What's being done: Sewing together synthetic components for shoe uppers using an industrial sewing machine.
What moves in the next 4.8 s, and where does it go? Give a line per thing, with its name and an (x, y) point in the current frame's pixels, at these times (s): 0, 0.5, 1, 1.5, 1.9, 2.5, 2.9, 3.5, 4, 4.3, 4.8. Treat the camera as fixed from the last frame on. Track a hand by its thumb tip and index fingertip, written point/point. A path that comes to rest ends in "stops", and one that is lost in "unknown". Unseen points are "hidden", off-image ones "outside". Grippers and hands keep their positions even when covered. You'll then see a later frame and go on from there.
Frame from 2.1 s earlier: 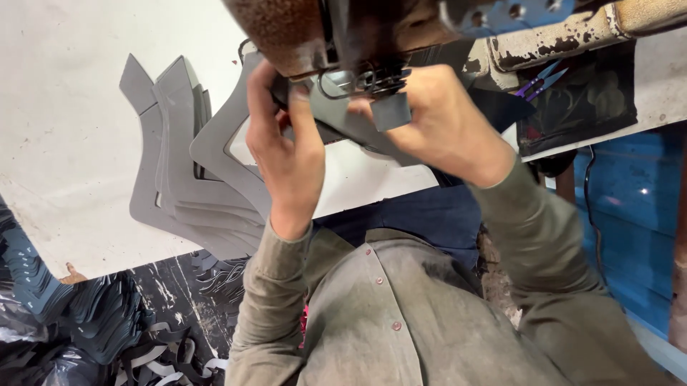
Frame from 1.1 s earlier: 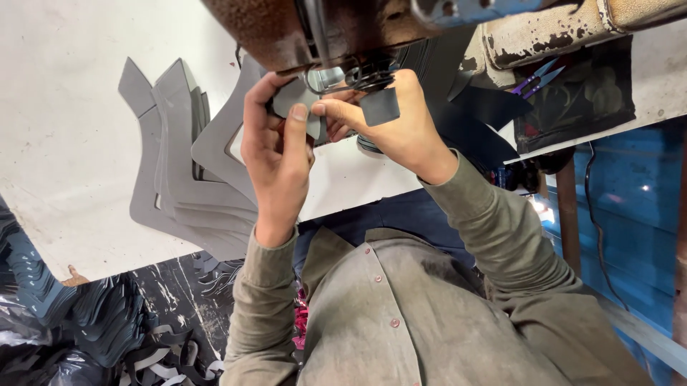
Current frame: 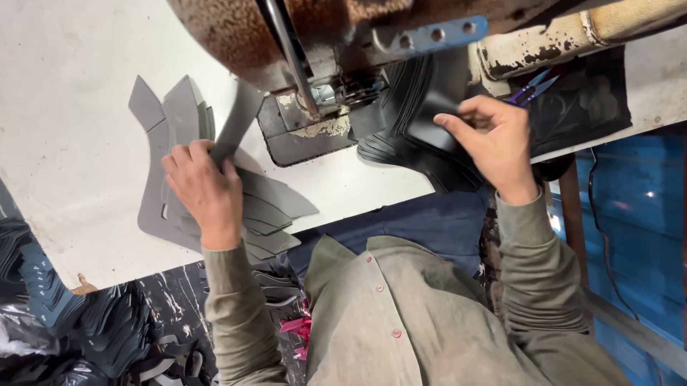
grey V-shaped shoe piece: (223, 155) (274, 184) (317, 220) (305, 208) (303, 195) (307, 187) (307, 156) (317, 118) (310, 136) (303, 131) (306, 112)
black V-shaped shoe piece: (435, 120) (320, 167) (303, 225) (285, 165) (270, 113) (274, 135) (300, 189) (324, 136) (282, 128) (277, 144) hidden
left hand: (226, 158)/(205, 142) (269, 209)/(269, 202) (291, 162)/(304, 130) (300, 134)/(292, 107) (297, 106)/(286, 88) (303, 114)/(285, 87) (324, 165)/(298, 135) (297, 109)/(276, 84) (297, 128)/(281, 101) (297, 141)/(287, 116) (294, 101)/(285, 82)
right hand: (443, 118)/(454, 118) (321, 197)/(318, 191) (347, 243)/(344, 242) (320, 231)/(318, 229) (323, 212)/(323, 210) (332, 196)/(330, 192) (333, 154)/(335, 147) (358, 124)/(349, 108) (328, 145)/(322, 147) (324, 143)/(318, 146) (323, 120)/(317, 116)

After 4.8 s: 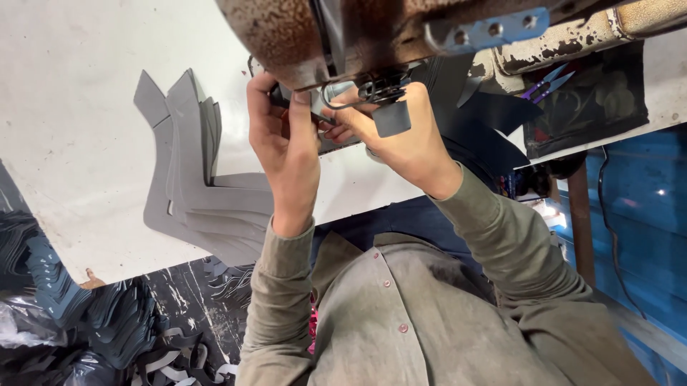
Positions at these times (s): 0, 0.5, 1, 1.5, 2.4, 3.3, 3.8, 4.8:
grey V-shaped shoe piece: (193, 193) (193, 193) (216, 178) (216, 212) (328, 217) (308, 201) (307, 182) (324, 163)
black V-shaped shoe piece: hidden hidden (460, 103) (355, 171) (316, 246) (283, 124) (277, 120) (289, 140)
left hand: (303, 92)/(294, 73) (260, 100)/(258, 80) (225, 189)/(197, 182) (215, 228)/(219, 223) (310, 150)/(316, 113) (303, 111)/(296, 92) (311, 110)/(296, 80) (312, 127)/(287, 93)
right hand: (334, 113)/(328, 109) (417, 112)/(429, 92) (460, 109)/(470, 106) (371, 177)/(367, 177) (349, 238)/(348, 234) (323, 222)/(322, 218) (326, 204)/(325, 198) (342, 171)/(340, 163)

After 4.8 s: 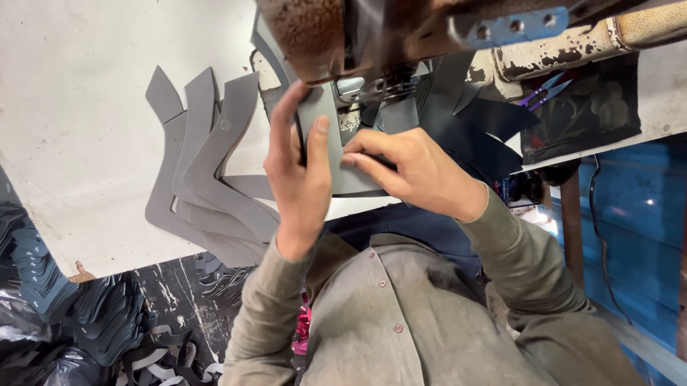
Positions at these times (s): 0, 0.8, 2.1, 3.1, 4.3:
grey V-shaped shoe piece: (337, 155) (344, 123) (319, 101) (278, 25) hidden
grey V-shaped shoe piece: (196, 180) (196, 180) (196, 180) (196, 180) (306, 195)
left hand: (322, 122)/(299, 88) (308, 93)/(296, 74) (303, 78)/(294, 62) (256, 1)/outside (293, 202)/(304, 188)
right hand: (351, 166)/(349, 158) (365, 128)/(361, 113) (342, 112)/(334, 107) (444, 160)/(442, 113) (336, 232)/(326, 223)

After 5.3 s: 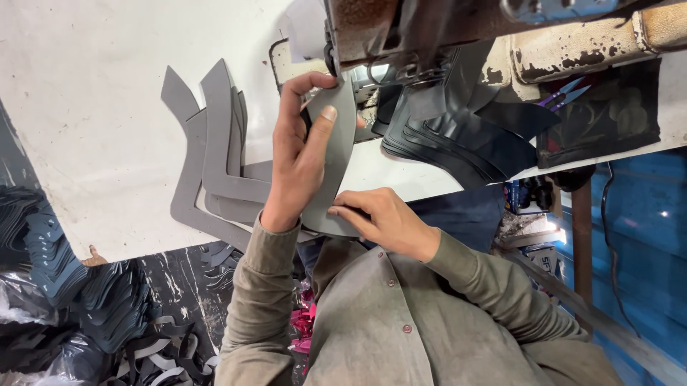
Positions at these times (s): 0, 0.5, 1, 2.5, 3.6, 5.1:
grey V-shaped shoe piece: (330, 182) (324, 172) (330, 170) (343, 122) (333, 123) hidden
black V-shaped shoe piece: (307, 120) (303, 105) (306, 114) (327, 151) (313, 126) hidden
grey V-shaped shoe piece: (217, 180) (217, 180) (217, 180) (217, 180) (217, 180) (222, 159)
left hand: (331, 110)/(329, 82) (344, 101)/(326, 63) (338, 104)/(324, 68) (354, 137)/(335, 109) (333, 116)/(323, 85) (235, 168)/(202, 163)
right hand: (336, 211)/(336, 211) (337, 195)/(341, 191) (343, 193)/(344, 194) (379, 119)/(381, 109) (360, 132)/(354, 136) (484, 104)/(487, 95)

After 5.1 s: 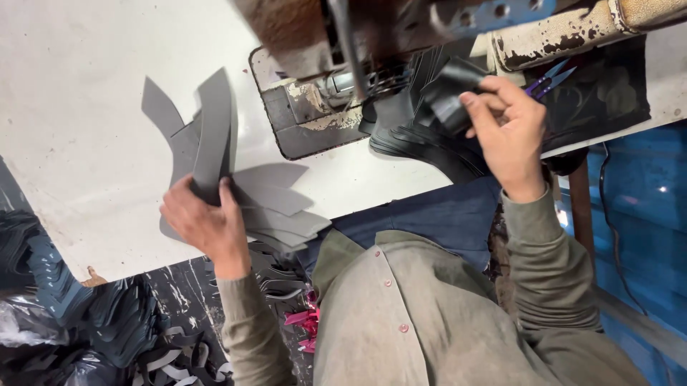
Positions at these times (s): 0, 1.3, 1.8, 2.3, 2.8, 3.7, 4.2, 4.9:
grey V-shaped shoe piece: (209, 172) (332, 202) (321, 194) (310, 192) (322, 181) (332, 110) (330, 130) (312, 97)
black V-shaped shoe piece: (449, 96) (305, 164) (298, 145) (283, 111) (288, 118) (342, 131) (294, 109) (290, 102)
left hand: (225, 179)/(191, 177) (325, 146)/(324, 103) (320, 134)/(316, 104) (310, 101)/(300, 87) (319, 104)/(299, 80) (322, 114)/(302, 87) (311, 108)/(294, 81) (315, 103)/(302, 77)
right hand: (468, 97)/(470, 87) (346, 231)/(341, 226) (327, 223)/(330, 222) (328, 212)/(324, 209) (345, 192)/(339, 189) (375, 106)/(363, 89) (343, 136)/(337, 133) (342, 117)/(337, 119)

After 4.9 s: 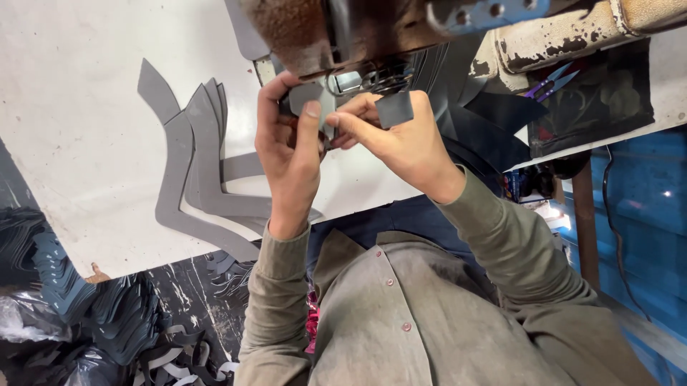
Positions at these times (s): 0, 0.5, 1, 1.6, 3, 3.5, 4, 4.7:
grey V-shaped shoe piece: (308, 99) (256, 37) (263, 45) (263, 45) hidden hidden hidden hidden
black V-shaped shoe piece: (287, 104) (261, 76) hidden hidden hidden hidden hidden hidden
grey V-shaped shoe piece: (211, 198) (211, 198) (199, 192) (278, 182) (315, 176) (326, 125) (329, 96) (312, 117)
black V-shaped shoe piece: hidden hidden (478, 87) (330, 169) (285, 111) (307, 145) (344, 121) (287, 125)
left hand: (312, 105)/(298, 80) (286, 63)/(274, 49) (215, 197)/(179, 186) (278, 201)/(279, 193) (313, 94)/(297, 69) (331, 117)/(302, 80) (315, 101)/(295, 71) (310, 130)/(299, 94)
right hand: (338, 119)/(333, 120) (431, 103)/(448, 88) (486, 96)/(498, 90) (347, 187)/(348, 180) (337, 192)/(334, 191) (352, 134)/(355, 132) (374, 101)/(362, 83) (339, 139)/(332, 140)

